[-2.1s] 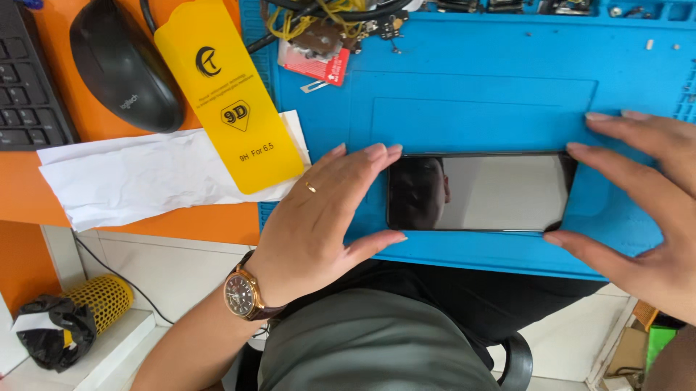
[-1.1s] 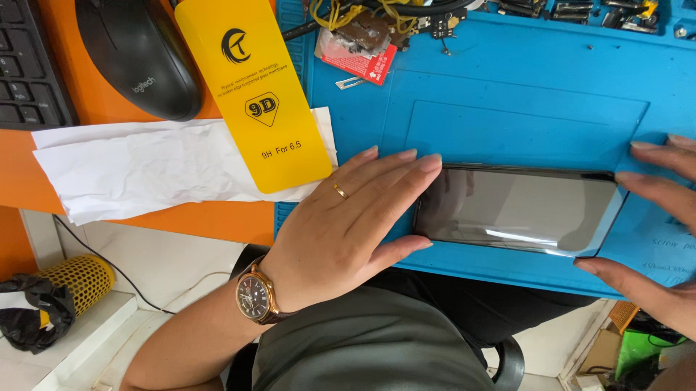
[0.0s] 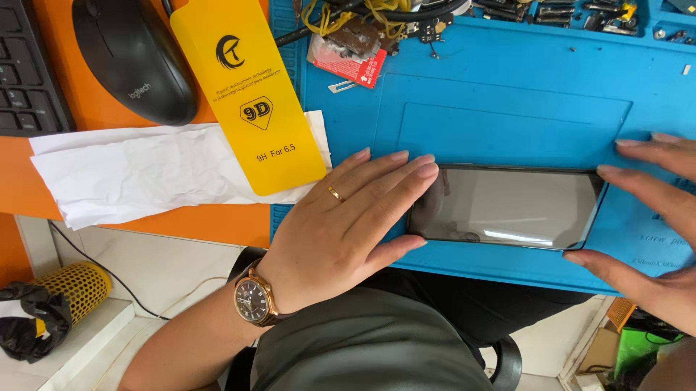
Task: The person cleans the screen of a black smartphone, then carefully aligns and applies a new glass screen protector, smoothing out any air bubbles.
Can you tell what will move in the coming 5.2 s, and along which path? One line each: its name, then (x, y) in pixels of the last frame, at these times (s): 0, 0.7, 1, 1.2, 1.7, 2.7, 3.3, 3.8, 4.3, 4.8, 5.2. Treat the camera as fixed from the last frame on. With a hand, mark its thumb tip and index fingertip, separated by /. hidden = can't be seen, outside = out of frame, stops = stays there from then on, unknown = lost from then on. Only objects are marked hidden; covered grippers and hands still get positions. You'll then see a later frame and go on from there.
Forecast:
glass screen protector: (506, 205) (501, 204) (499, 210) (498, 211) (499, 211) (497, 191) (499, 192) (491, 188) stops
left hand: (428, 240)/(429, 179) (432, 237)/(437, 180) (434, 243)/(436, 186) (436, 246)/(435, 188) (437, 244)/(436, 191) (436, 241)/(441, 185) (452, 253)/(454, 197) (420, 276)/(429, 244) (431, 260)/(432, 188) (432, 246)/(422, 177) (427, 242)/(422, 177)
right hand: (586, 259)/(604, 165) (582, 259)/(611, 174) (582, 251)/(612, 178) (583, 254)/(609, 180) (585, 252)/(612, 184) (594, 262)/(644, 178) (596, 258)/(635, 174) (590, 259)/(630, 177) (593, 259)/(635, 177) (602, 257)/(643, 180) (604, 258)/(649, 180)

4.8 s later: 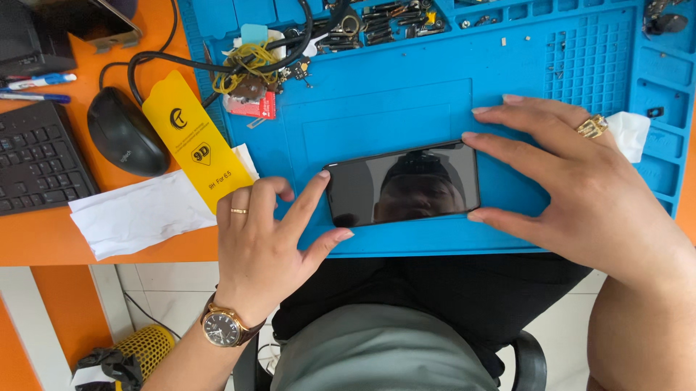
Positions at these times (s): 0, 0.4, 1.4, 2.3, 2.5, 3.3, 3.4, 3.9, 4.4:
left hand: (349, 237)/(322, 183) (348, 235)/(323, 182) (390, 237)/(374, 170) (458, 235)/(446, 161) (469, 234)/(459, 160) (385, 245)/(358, 171) (375, 246)/(349, 182) (377, 259)/(368, 217) (377, 260)/(369, 217)
right hand: (476, 217)/(470, 145) (478, 217)/(474, 143) (476, 225)/(477, 137) (473, 224)/(491, 123) (472, 225)/(490, 124) (497, 199)/(489, 155) (491, 199)/(480, 160) (488, 186)/(466, 173) (496, 195)/(475, 203)

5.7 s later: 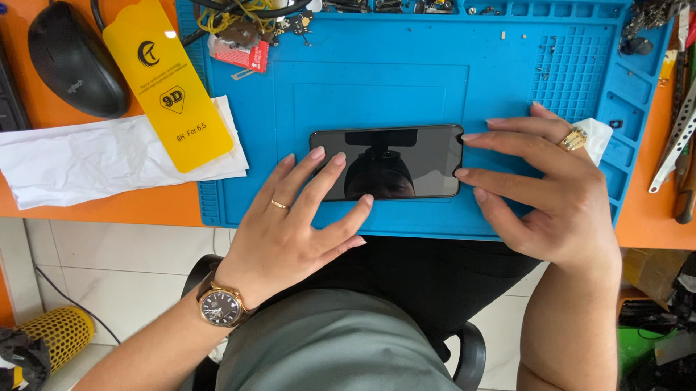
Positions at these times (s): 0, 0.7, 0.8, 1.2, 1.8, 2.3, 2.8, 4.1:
left hand: (368, 241)/(370, 203) (413, 242)/(405, 193) (415, 237)/(408, 190) (408, 245)/(400, 198) (411, 244)/(407, 196) (417, 243)/(412, 190) (417, 243)/(412, 190) (365, 219)/(377, 175)
right hand: (481, 184)/(465, 190) (489, 201)/(473, 204) (489, 200)/(473, 203) (480, 205)/(467, 200) (469, 199)/(447, 185) (469, 201)/(450, 185) (483, 200)/(464, 189) (476, 218)/(452, 219)

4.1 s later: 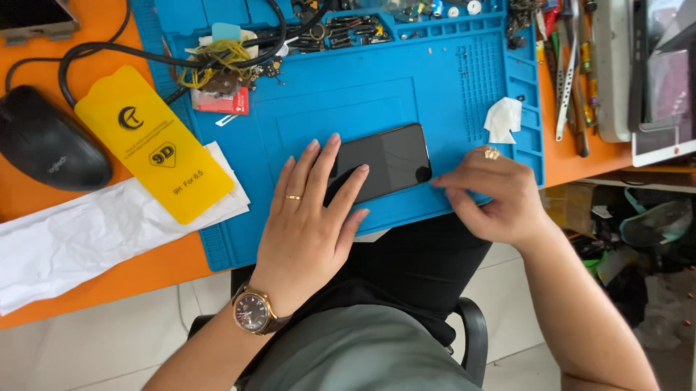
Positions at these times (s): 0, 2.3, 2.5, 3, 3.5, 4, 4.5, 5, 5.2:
roll of masking tape: hidden hidden hidden hidden (446, 331) (353, 331) (327, 332) (327, 362) (322, 345)
left hand: (367, 212)/(369, 172) (367, 215)/(359, 164) (367, 218)/(358, 167) (370, 215)/(360, 166) (364, 309)/(375, 257) (304, 322)/(305, 273) (310, 332)/(299, 347) (305, 384)/(294, 379) (270, 361)/(286, 361)

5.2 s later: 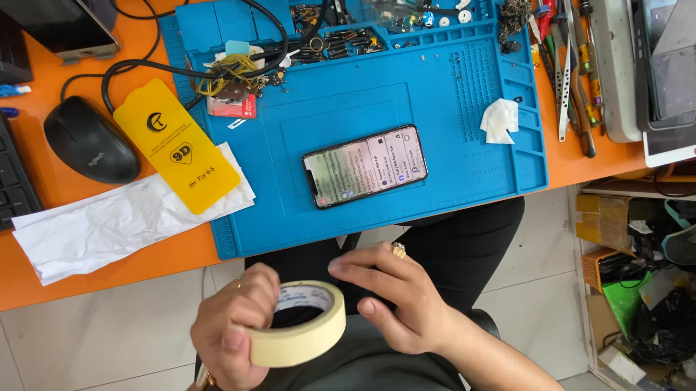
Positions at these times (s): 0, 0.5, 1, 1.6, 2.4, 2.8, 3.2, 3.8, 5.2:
roll of masking tape: (296, 324) (333, 343) (346, 343) (350, 346) (354, 348) (344, 344) (337, 315) (364, 254) (139, 341)
left hand: (240, 329)/(264, 340) (289, 345)/(297, 353) (304, 351)/(308, 355) (317, 359)/(313, 365) (332, 358)/(321, 379) (316, 363)/(317, 365) (280, 287)/(310, 319) (345, 240)/(344, 266) (10, 390)/(107, 372)
right hand: (368, 308)/(334, 275) (340, 281)/(319, 252) (341, 274)/(326, 243) (349, 268)/(331, 232) (373, 255)/(342, 217) (413, 231)/(389, 196) (393, 329)/(371, 321) (408, 267)/(390, 247) (289, 312)/(266, 286)

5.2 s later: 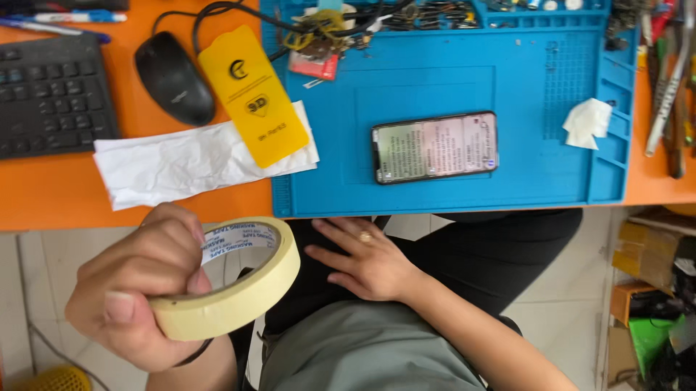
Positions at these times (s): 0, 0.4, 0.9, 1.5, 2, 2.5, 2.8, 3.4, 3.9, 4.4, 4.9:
roll of masking tape: (226, 277) (260, 275) (467, 234) (475, 224) (471, 223) (469, 218) (505, 237) (496, 205) (678, 206) hidden hidden
strip of masking tape: hidden hidden hidden hidden hidden hidden hidden (601, 210) outside (635, 312) (630, 291)
left hand: (129, 296)/(191, 299) (191, 283)/(233, 299) (474, 307)/(452, 272) (485, 288)/(480, 264) (480, 283)/(480, 260) (487, 283)/(482, 254) (522, 294)/(514, 258) (542, 264)/(540, 250) (639, 282)/outside unknown
right hand: (328, 282)/(311, 253) (375, 261)/(373, 243) (515, 278)/(513, 215) (516, 270)/(526, 266) (529, 264)/(573, 278) (535, 272)/(568, 238) (588, 267)/(568, 268) (647, 299)/(683, 238) outside (657, 331)/(639, 321) (645, 320)/(623, 292)

